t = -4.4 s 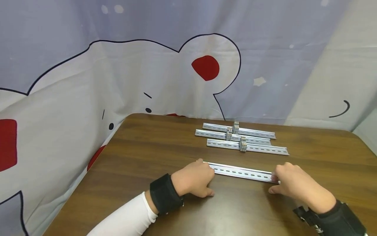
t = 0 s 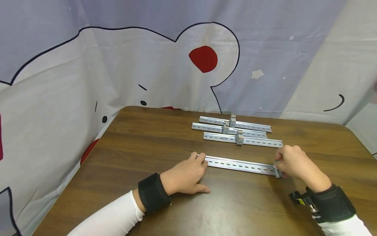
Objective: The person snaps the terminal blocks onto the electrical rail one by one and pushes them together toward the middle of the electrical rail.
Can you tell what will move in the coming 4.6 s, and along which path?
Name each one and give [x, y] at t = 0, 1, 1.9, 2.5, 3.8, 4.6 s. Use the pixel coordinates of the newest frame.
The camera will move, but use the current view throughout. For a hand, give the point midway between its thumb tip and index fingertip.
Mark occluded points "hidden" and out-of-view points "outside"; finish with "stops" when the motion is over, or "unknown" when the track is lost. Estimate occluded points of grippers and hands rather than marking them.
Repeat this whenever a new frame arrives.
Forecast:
gray terminal block: [277, 171] [255, 166] [230, 162] stops
gray terminal block: [294, 157] [294, 157] [294, 157] [294, 157] [291, 155] [283, 171]
right hand: [271, 163] [252, 161] [230, 157] [283, 143] [284, 153] [276, 167]

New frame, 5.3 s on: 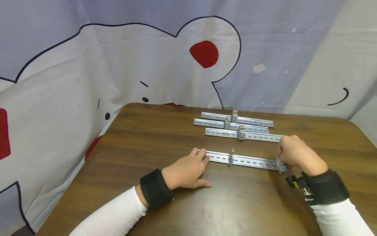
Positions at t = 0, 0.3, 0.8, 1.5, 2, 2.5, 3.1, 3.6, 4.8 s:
gray terminal block: [282, 165] [281, 165] [281, 165] [275, 163] [270, 162] [253, 160] [235, 157] [232, 157] [231, 156]
right hand: [276, 160] [278, 157] [276, 154] [273, 158] [268, 158] [251, 156] [233, 153] [230, 153] [265, 140]

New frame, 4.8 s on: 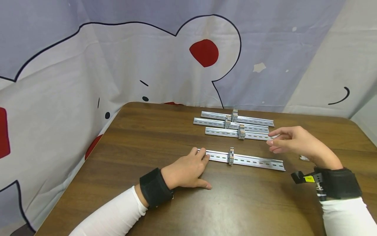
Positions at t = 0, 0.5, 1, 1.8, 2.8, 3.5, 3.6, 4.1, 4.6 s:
gray terminal block: [305, 157] [305, 157] [304, 154] [297, 154] [280, 164] [276, 160] stops
right hand: [265, 139] [288, 140] [300, 156] [293, 152] [274, 159] [271, 156] [271, 156] stops

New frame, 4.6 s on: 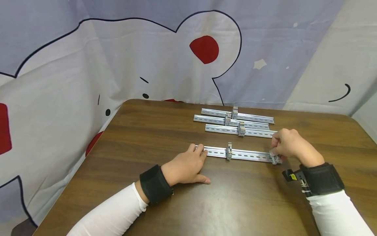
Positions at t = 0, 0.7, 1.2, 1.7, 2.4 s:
gray terminal block: [274, 157] [274, 155] [270, 155] [258, 154] hidden
right hand: [268, 151] [268, 151] [267, 152] [255, 151] unknown

